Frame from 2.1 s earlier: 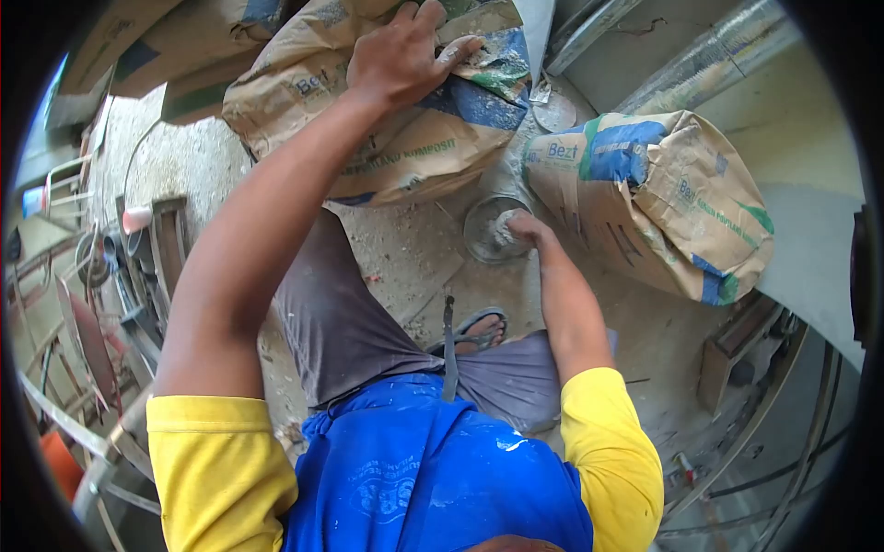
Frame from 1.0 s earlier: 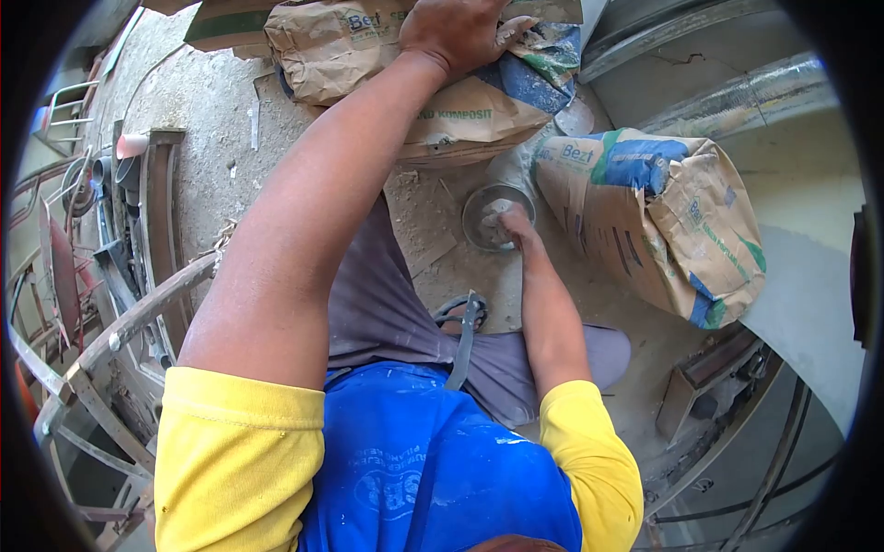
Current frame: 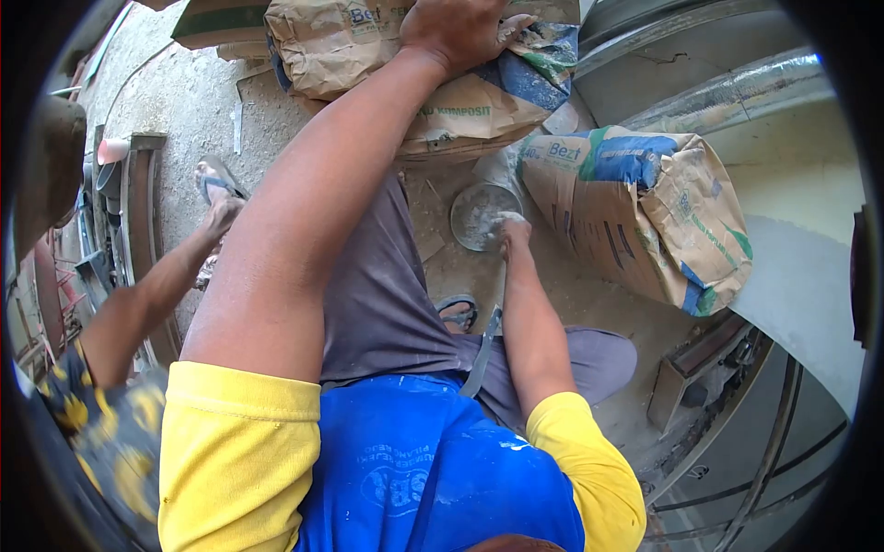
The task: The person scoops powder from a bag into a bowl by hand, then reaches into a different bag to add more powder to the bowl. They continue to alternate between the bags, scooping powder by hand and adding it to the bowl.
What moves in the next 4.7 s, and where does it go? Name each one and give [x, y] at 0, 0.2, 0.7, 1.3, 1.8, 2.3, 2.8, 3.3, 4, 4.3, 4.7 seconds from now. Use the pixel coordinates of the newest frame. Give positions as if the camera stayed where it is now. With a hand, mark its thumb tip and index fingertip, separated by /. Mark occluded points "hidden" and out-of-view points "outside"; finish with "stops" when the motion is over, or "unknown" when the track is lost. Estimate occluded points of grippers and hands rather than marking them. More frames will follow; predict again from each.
right hand: [503, 216]/[499, 214] [497, 206]/[494, 202] [503, 200]/[500, 198] [505, 196]/[505, 196] [505, 196]/[505, 193] [475, 206]/[468, 198] [509, 218]/[509, 217] [507, 220]/[507, 217] [514, 211]/[512, 212] [606, 45]/[598, 35] outside

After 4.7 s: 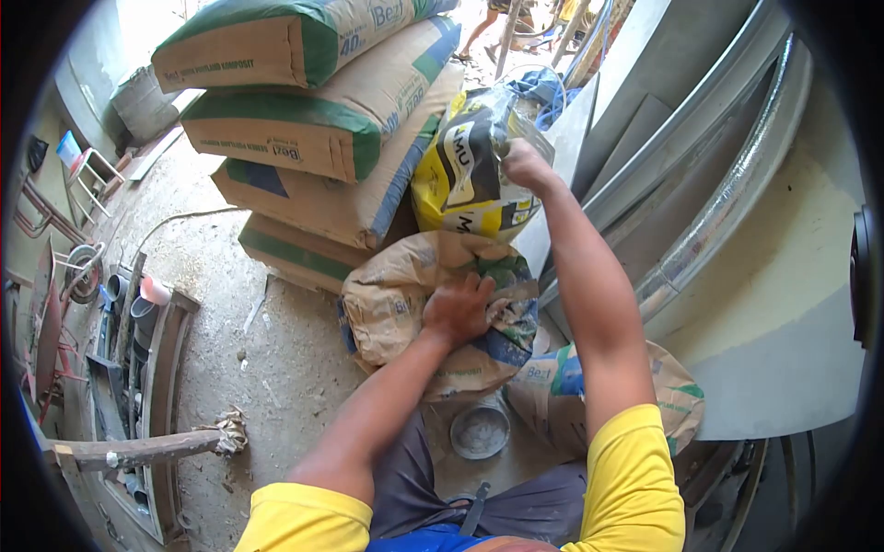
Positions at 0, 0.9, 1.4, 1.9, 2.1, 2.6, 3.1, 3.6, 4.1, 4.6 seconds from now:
right hand: [508, 158]/[500, 152] [466, 162]/[460, 162] [487, 142]/[475, 140] [529, 129]/[517, 125] [576, 175]/[562, 175] [520, 406]/[514, 405] [500, 426]/[498, 422] [500, 432]/[502, 429] [503, 431]/[506, 429] [497, 420]/[497, 415]

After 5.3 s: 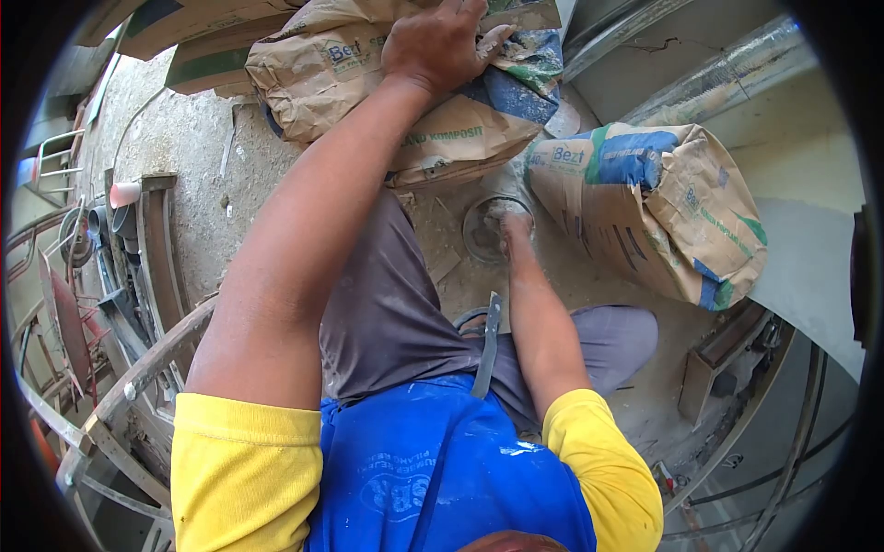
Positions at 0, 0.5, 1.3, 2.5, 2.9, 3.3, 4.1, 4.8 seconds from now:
small metal trowel: [524, 17] [523, 18] [524, 18] [525, 16] [524, 16] [522, 17] [525, 17] [503, 24]
right hand: [504, 209]/[516, 207] [486, 223]/[486, 216] [521, 224]/[521, 226] [522, 211]/[523, 211] [523, 213]/[526, 211] [514, 217]/[512, 210] outside outside

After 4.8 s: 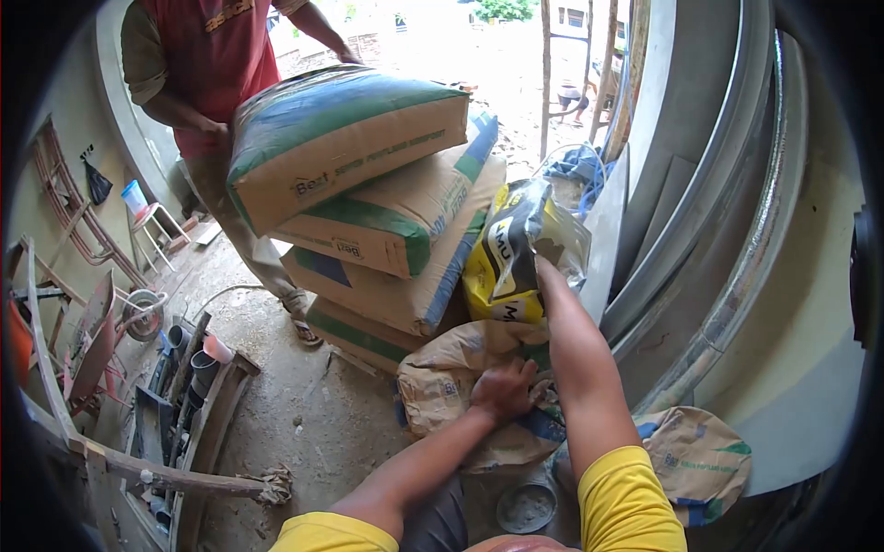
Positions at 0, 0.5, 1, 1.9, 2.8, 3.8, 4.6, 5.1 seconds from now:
small metal trowel: [544, 378] [540, 377] [549, 376] [557, 373] [558, 373] [559, 372] [559, 372] [567, 366]
left hand: [544, 380]/[529, 365] [541, 382]/[530, 365] [546, 380]/[530, 368] [550, 380]/[531, 365] [549, 380]/[530, 366] [549, 380]/[530, 363] [549, 380]/[530, 363] [562, 384]/[547, 373]
right hand: [515, 253]/[512, 253] [512, 250]/[507, 250] [545, 223]/[537, 217] [545, 498]/[544, 494] [518, 502]/[518, 496] [532, 509]/[533, 506] [547, 502]/[549, 494] [531, 499]/[541, 497]

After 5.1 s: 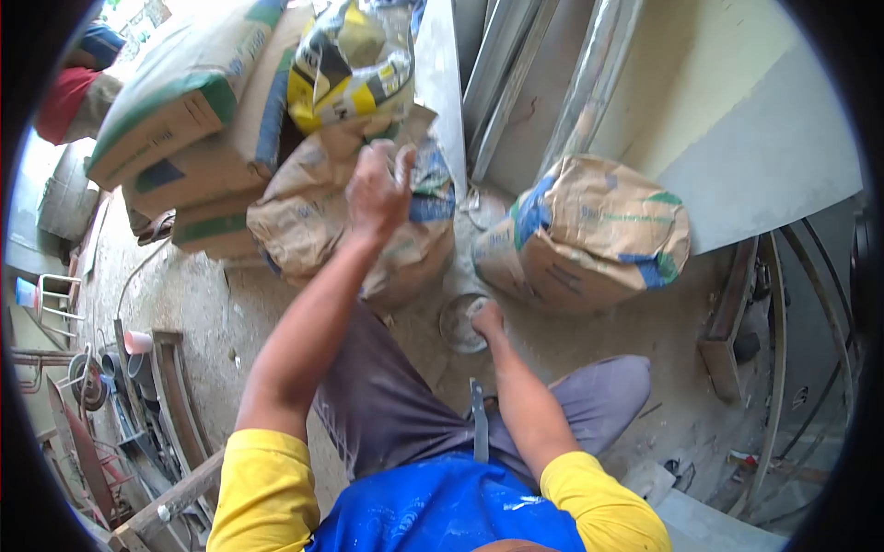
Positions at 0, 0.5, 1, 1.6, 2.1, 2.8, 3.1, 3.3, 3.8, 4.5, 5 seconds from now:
small metal trowel: [410, 130] [501, 238] [498, 314] [467, 322] [462, 316] [476, 318] [477, 325] [481, 320] [472, 326] stops
left hand: [411, 148]/[393, 146] [512, 250]/[495, 246] [489, 202]/[479, 187] [479, 201]/[474, 195] stops
right hand: [469, 311]/[478, 305] [479, 279]/[472, 251] [509, 315]/[511, 312] [474, 316]/[478, 323] [470, 311]/[472, 315] [488, 305]/[491, 310] [488, 315]/[490, 314] [489, 315]/[492, 312] [482, 319]/[484, 316] [470, 322]/[472, 323] [478, 321]/[480, 323]

